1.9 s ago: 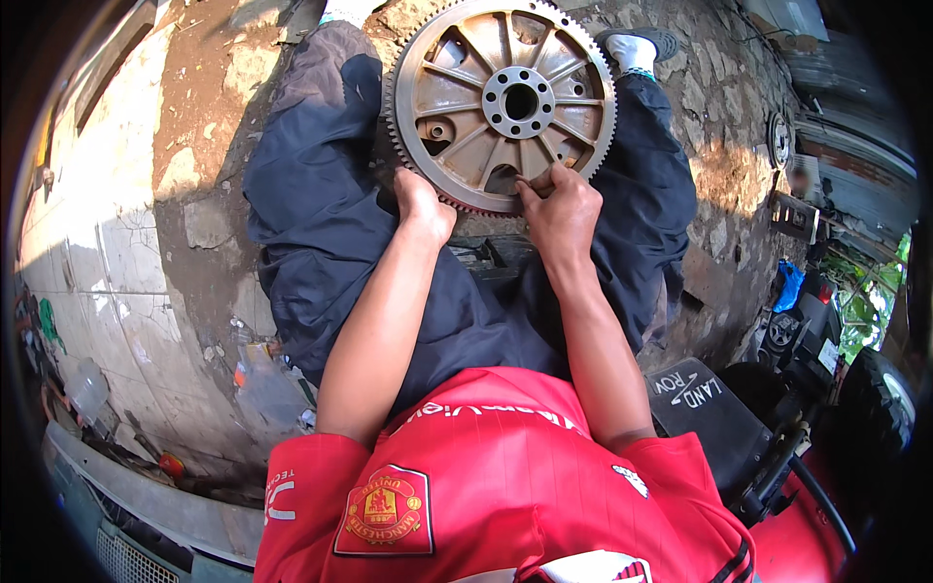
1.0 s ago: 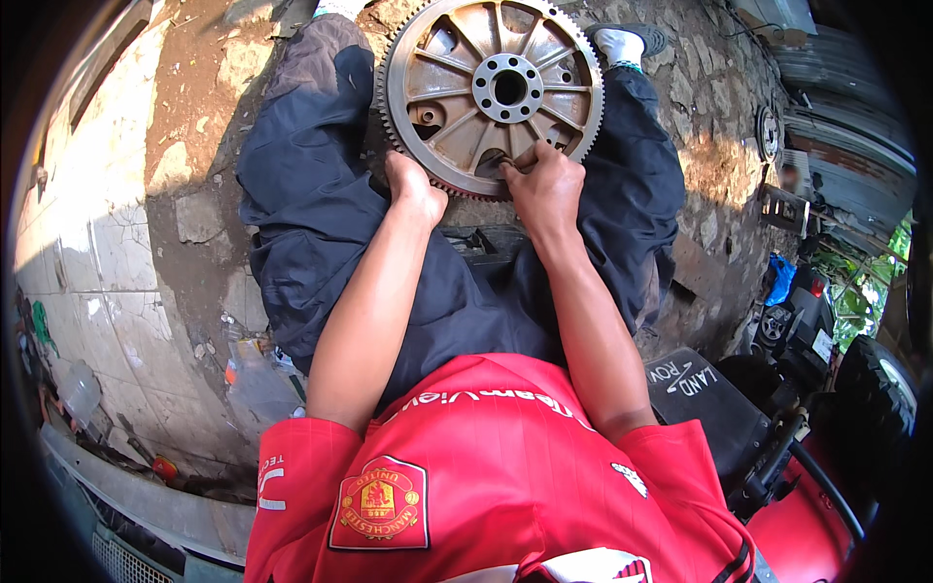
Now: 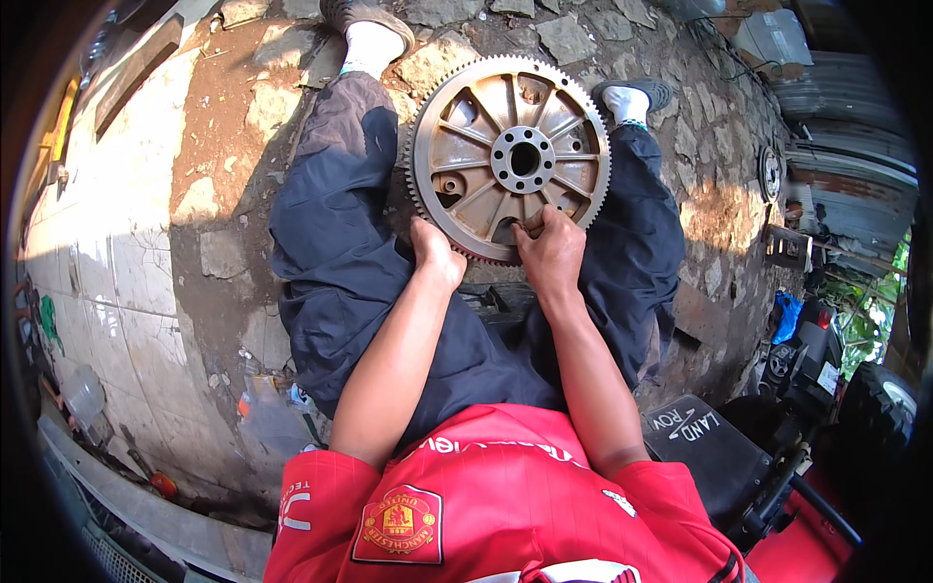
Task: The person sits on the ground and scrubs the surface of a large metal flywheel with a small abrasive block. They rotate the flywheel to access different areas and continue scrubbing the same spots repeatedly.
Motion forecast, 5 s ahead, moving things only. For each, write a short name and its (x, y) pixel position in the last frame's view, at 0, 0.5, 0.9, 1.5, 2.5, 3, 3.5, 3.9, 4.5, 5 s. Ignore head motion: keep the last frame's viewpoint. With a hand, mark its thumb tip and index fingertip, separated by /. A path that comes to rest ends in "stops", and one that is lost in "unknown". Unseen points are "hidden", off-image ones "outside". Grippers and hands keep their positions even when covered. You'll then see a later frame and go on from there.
small abrasive block: (520, 227) (517, 227) (525, 229) (575, 202) (528, 216) (533, 201) (527, 196) (529, 207) (537, 214) (533, 227)
left hand: (415, 201)/(443, 185) (415, 201)/(439, 185) (414, 196)/(441, 181) (379, 198)/(405, 188) (378, 188)/(411, 176) (384, 185)/(415, 172) stops
right hand: (518, 229)/(537, 233) (514, 231)/(532, 233) (532, 228)/(548, 235) (575, 203)/(583, 206) (531, 217)/(530, 213) (533, 209)/(536, 199) (530, 206)/(537, 196) (531, 212)/(538, 200) (535, 220)/(538, 208) (536, 230)/(532, 222)

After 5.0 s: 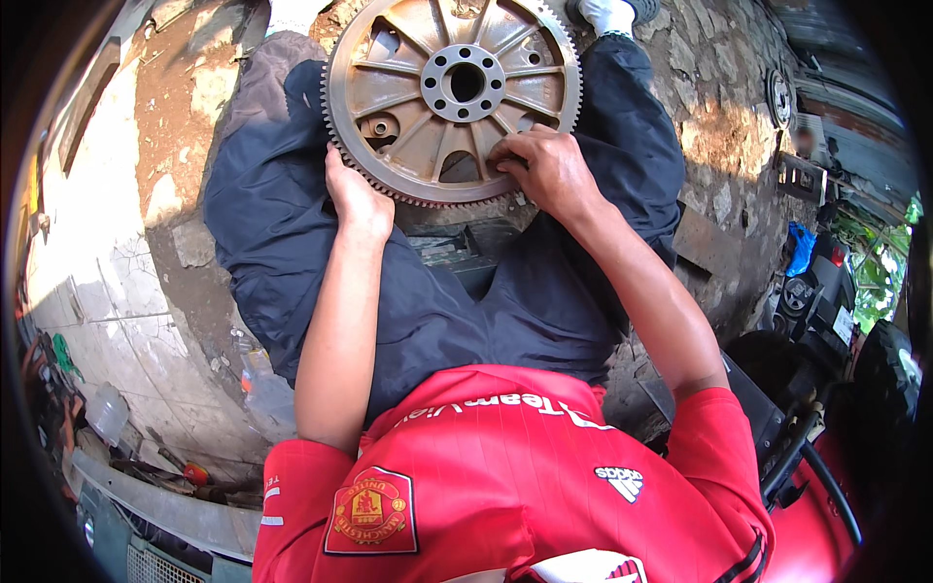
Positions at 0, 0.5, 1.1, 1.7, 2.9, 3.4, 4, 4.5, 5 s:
large toothed metal flywheel: (453, 87) (453, 90) (451, 91) (453, 86) (473, 86) (487, 86) (462, 87) (446, 86) (445, 87)
small abrasive block: (496, 160) (489, 158) (495, 168) (498, 174) (471, 141) (487, 137) (484, 160) (501, 160) (487, 163)
left hand: (329, 141)/(358, 119) (330, 141)/(359, 118) (323, 144)/(356, 119) (326, 142)/(357, 116) (478, 155)/(477, 136) (484, 152)/(493, 139) (485, 169)/(485, 152) (486, 164)/(493, 161) (483, 162)/(479, 162)
right hand: (500, 163)/(493, 154) (497, 160)/(493, 147) (506, 164)/(496, 160) (513, 178)/(507, 173) (555, 149)/(550, 129) (580, 127)/(565, 109) (578, 76)/(583, 75) (558, 79)/(545, 81) (551, 76)/(542, 84)

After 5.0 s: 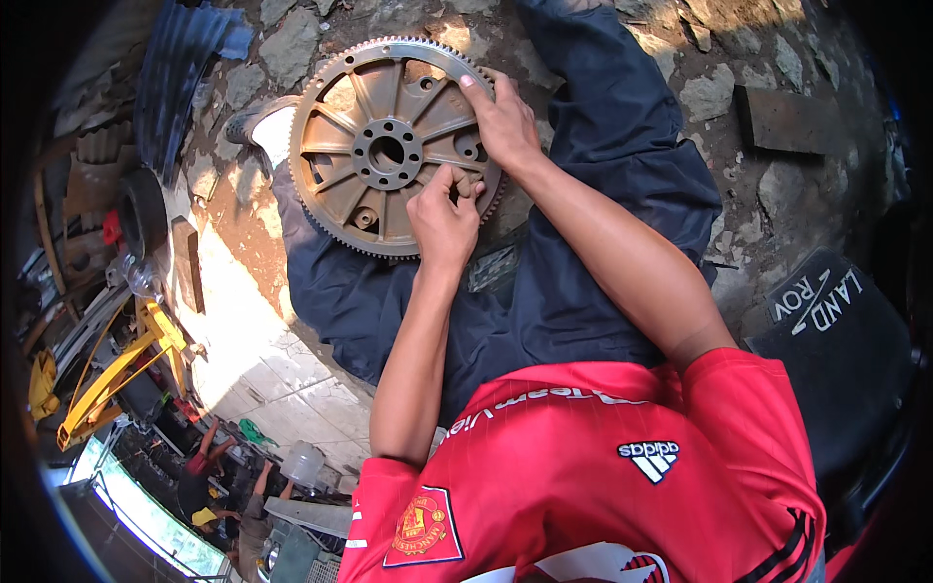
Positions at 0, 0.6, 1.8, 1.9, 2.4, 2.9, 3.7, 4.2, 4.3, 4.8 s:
small abrasive block: (466, 187) (473, 181) (446, 192) (435, 187) (446, 148) (445, 162) (444, 184) (439, 208) (448, 204) (451, 136)
left hand: (465, 186)/(456, 193) (474, 178)/(453, 186) (460, 186)/(424, 203) (447, 184)/(421, 203) (444, 159)/(450, 143) (456, 165)/(469, 146) (434, 191)/(441, 172) (435, 207)/(428, 196) (441, 201)/(438, 189) (351, 224)/(349, 218)
right hand: (463, 75)/(484, 73) (479, 71)/(487, 73) (472, 76)/(484, 76) (468, 81)/(485, 77) (464, 81)/(487, 73) (464, 81)/(481, 75) (463, 79)/(483, 77) (439, 216)/(444, 193) (449, 210)/(454, 186) (458, 145)/(455, 130)

